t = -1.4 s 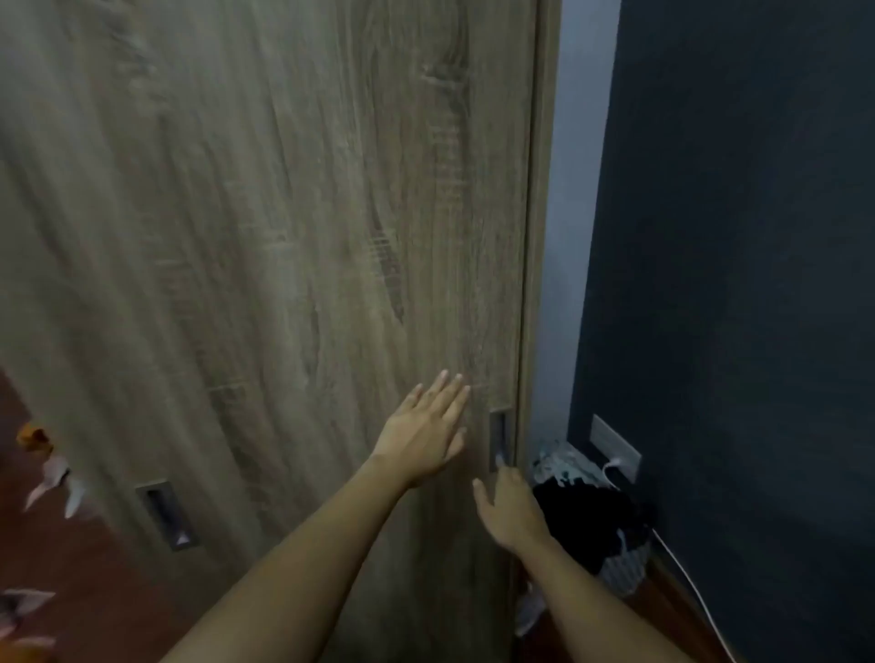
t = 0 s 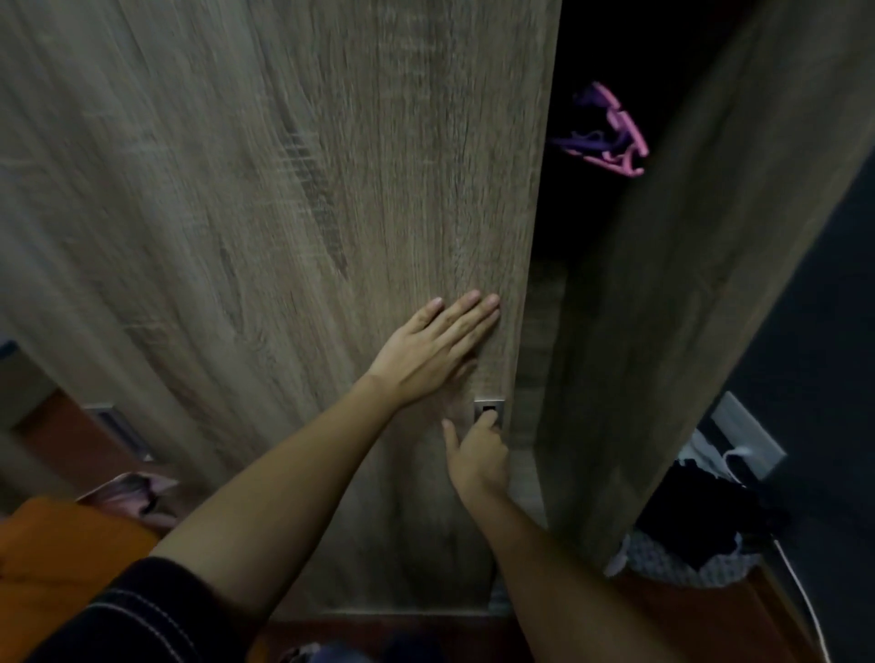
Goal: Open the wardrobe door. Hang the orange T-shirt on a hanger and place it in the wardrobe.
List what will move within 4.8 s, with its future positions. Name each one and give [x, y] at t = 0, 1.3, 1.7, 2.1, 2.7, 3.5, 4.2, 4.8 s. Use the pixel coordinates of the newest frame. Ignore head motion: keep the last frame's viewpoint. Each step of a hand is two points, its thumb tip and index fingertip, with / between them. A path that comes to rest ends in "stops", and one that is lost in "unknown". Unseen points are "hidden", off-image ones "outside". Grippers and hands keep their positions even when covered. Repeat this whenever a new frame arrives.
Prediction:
wooden sliding wardrobe door: [294, 260] outside outside outside stops
orange T-shirt: [68, 567] [68, 567] [68, 567] [68, 567] outside outside [358, 595] [453, 565]
left hand: [476, 353]/[495, 306] [204, 359]/[200, 312] [170, 364]/[178, 314] [100, 456]/[76, 420] outside [52, 476]/[44, 428] [330, 306]/[307, 301] [392, 369]/[392, 353]
right hand: [449, 418]/[482, 416] [224, 462]/[261, 425] [212, 478]/[247, 432] [177, 472]/[181, 479] outside [21, 225]/outside [346, 427]/[364, 405] [396, 321]/[381, 337]

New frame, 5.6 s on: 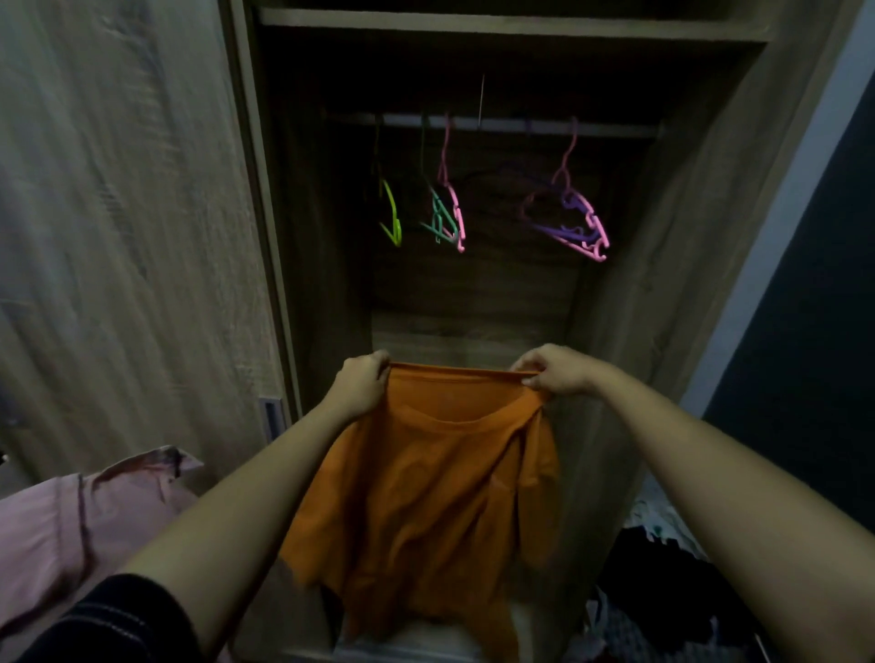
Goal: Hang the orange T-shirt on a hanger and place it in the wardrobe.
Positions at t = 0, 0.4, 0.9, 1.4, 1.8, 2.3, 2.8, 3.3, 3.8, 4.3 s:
orange T-shirt: [431, 499] [435, 473] [435, 472] [492, 377] [472, 377] [444, 435] [453, 455] [447, 439] [491, 450] [495, 453]
lime-yellow plastic hanger: [388, 209] [388, 209] [388, 209] [388, 197] [379, 169] [363, 244] [334, 384] [403, 355] [443, 302] [472, 347]
left hand: [390, 363]/[395, 366] [383, 328]/[373, 336] [376, 256]/[374, 260] [390, 184]/[371, 195] [387, 175]/[381, 178] [349, 288]/[346, 301] [245, 416]/[232, 432] [334, 371]/[332, 369] [398, 434]/[398, 429] [396, 378]/[393, 353]
right hand: [522, 380]/[509, 379] [528, 377]/[517, 365] [504, 339]/[482, 304] [500, 300]/[466, 264] [505, 301]/[475, 261] [464, 353]/[437, 312] [466, 367]/[459, 333] [415, 318]/[418, 314] [463, 264]/[467, 263] [486, 316]/[485, 313]

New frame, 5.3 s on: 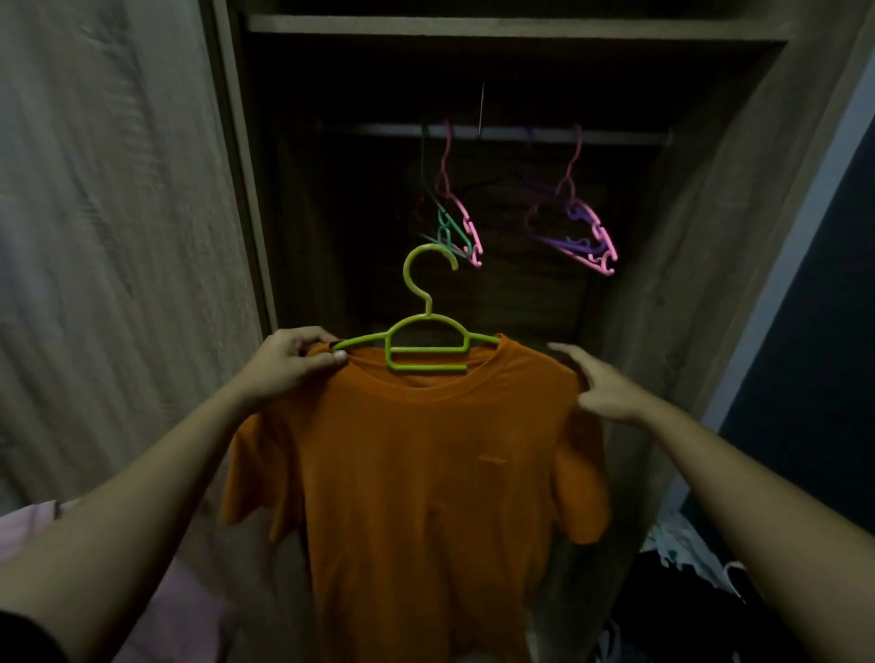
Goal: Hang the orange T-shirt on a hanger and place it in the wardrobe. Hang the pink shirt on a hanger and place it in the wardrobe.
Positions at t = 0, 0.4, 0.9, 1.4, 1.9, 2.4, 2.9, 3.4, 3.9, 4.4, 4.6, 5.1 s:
orange T-shirt: [424, 499] [427, 491] [419, 489] [395, 499] [425, 417] [384, 303] [395, 326] [382, 354] [327, 368] stops
lime-yellow plastic hanger: [428, 342] [438, 341] [434, 331] [434, 318] [402, 240] [368, 169] [367, 170] [360, 179] stops
pink polo shirt: [123, 601] [123, 601] [123, 601] [123, 601] [123, 601] [123, 601] [123, 601] [123, 601] [123, 601] outside outside outside
left hand: [342, 356]/[347, 352] [355, 349]/[362, 341] [349, 339]/[355, 336] [396, 372]/[384, 348] [459, 348]/[416, 287] [420, 228]/[391, 186] [408, 240]/[384, 203] [365, 288]/[343, 269] [121, 514]/[93, 491] outside outside outside
right hand: [550, 391]/[535, 352] [510, 351]/[500, 362] [508, 354]/[502, 320] [393, 334]/[391, 338] [394, 261]/[388, 253] [373, 170]/[360, 172] [368, 191]/[361, 203] [369, 215]/[360, 208] [197, 465]/[188, 462] outside outside [56, 486]/[64, 483]

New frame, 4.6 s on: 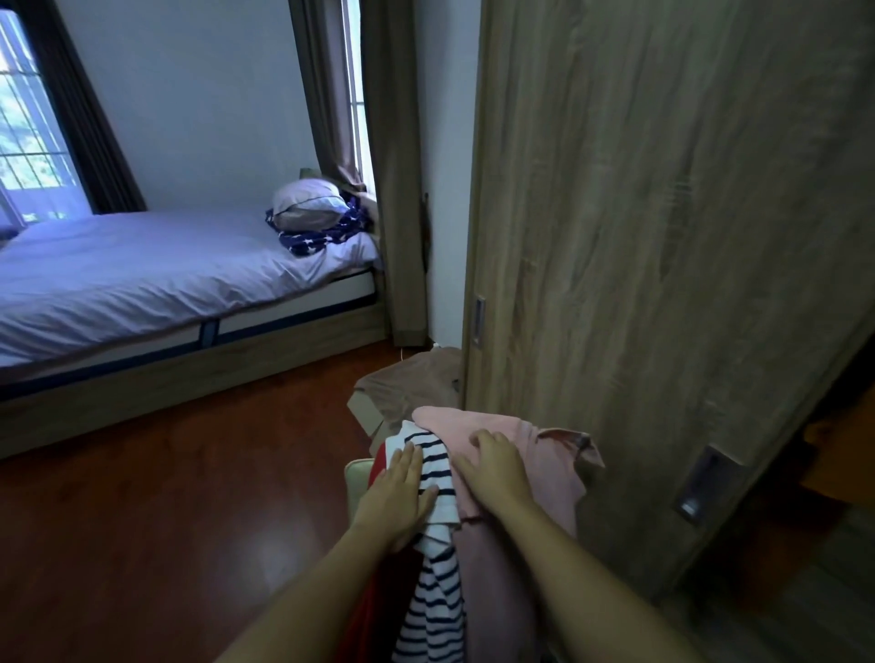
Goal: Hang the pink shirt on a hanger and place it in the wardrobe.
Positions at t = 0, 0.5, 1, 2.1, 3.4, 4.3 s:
pink polo shirt: [509, 519] [517, 504] [647, 503] outside outside outside
left hand: [445, 479]/[414, 442] [436, 482]/[416, 444] [586, 456]/[565, 373] outside outside outside
right hand: [457, 452]/[471, 441] [567, 430]/[564, 427] [850, 313]/[832, 336] outside unknown

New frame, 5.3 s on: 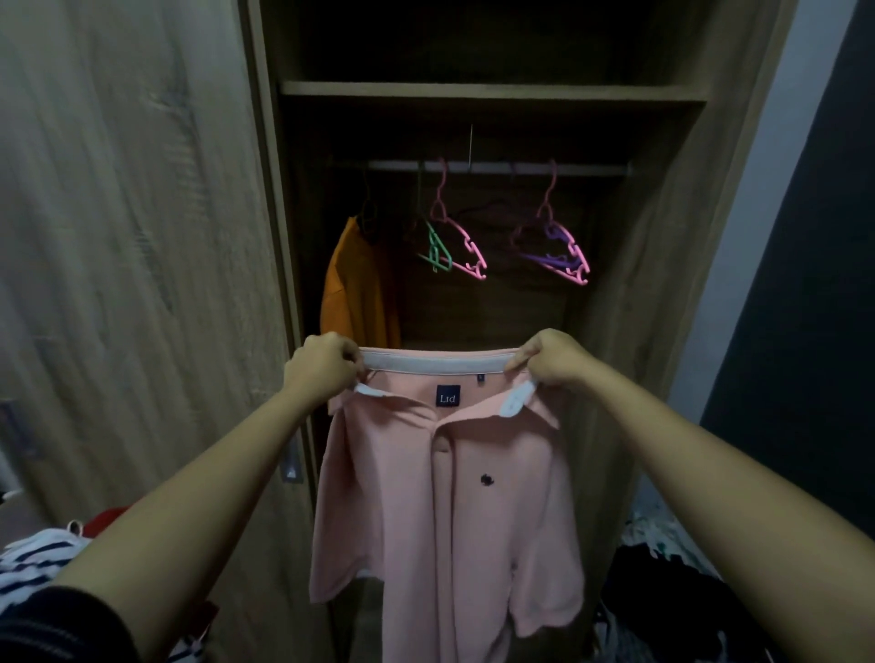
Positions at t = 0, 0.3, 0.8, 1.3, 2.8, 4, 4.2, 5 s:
pink polo shirt: [444, 506] [457, 496] [515, 407] [508, 387] [481, 437] [510, 463] [511, 469] [503, 474]
green plastic hanger: [433, 246] [433, 246] [439, 240] [440, 223] [385, 386] [480, 351] [493, 345] [484, 357]
left hand: [348, 367]/[360, 373] [386, 335]/[381, 337] [429, 234]/[417, 240] [442, 223]/[438, 221] [359, 409]/[362, 415] [354, 400]/[374, 391] [361, 396]/[376, 385] [391, 357]/[394, 355]
right hand: [532, 371]/[510, 372] [490, 349]/[489, 353] [524, 314]/[505, 317] [530, 306]/[506, 302] [480, 364]/[463, 339] [518, 332]/[509, 327] [527, 332]/[520, 328] [511, 350]/[517, 347]

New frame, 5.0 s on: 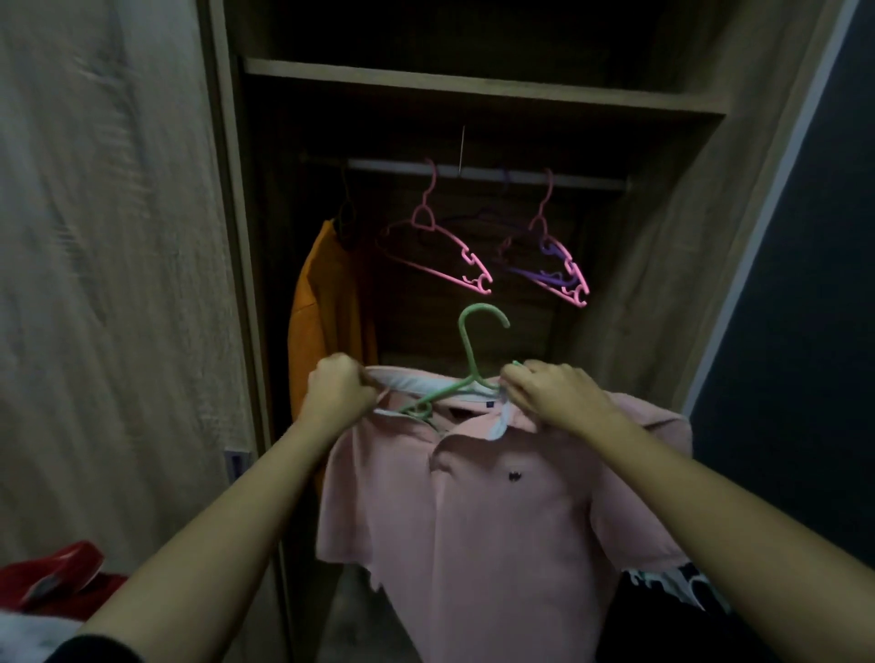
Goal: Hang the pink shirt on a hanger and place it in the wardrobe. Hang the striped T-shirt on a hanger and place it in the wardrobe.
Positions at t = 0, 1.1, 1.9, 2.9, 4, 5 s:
pink polo shirt: [492, 526] [409, 470] [463, 483] [377, 457] [395, 333] [334, 478]
green plastic hanger: [474, 390] [378, 292] [469, 304] [413, 281] [391, 212] hidden
left hand: [366, 384]/[370, 380] [319, 324]/[307, 329] [346, 340]/[337, 347] [356, 324]/[339, 333] [425, 276]/[404, 232] outside
right hand: [504, 381]/[510, 376] [606, 349]/[588, 346] [559, 325]/[557, 328] [377, 280]/[374, 297] [381, 228]/[383, 236] [33, 582]/[32, 568]

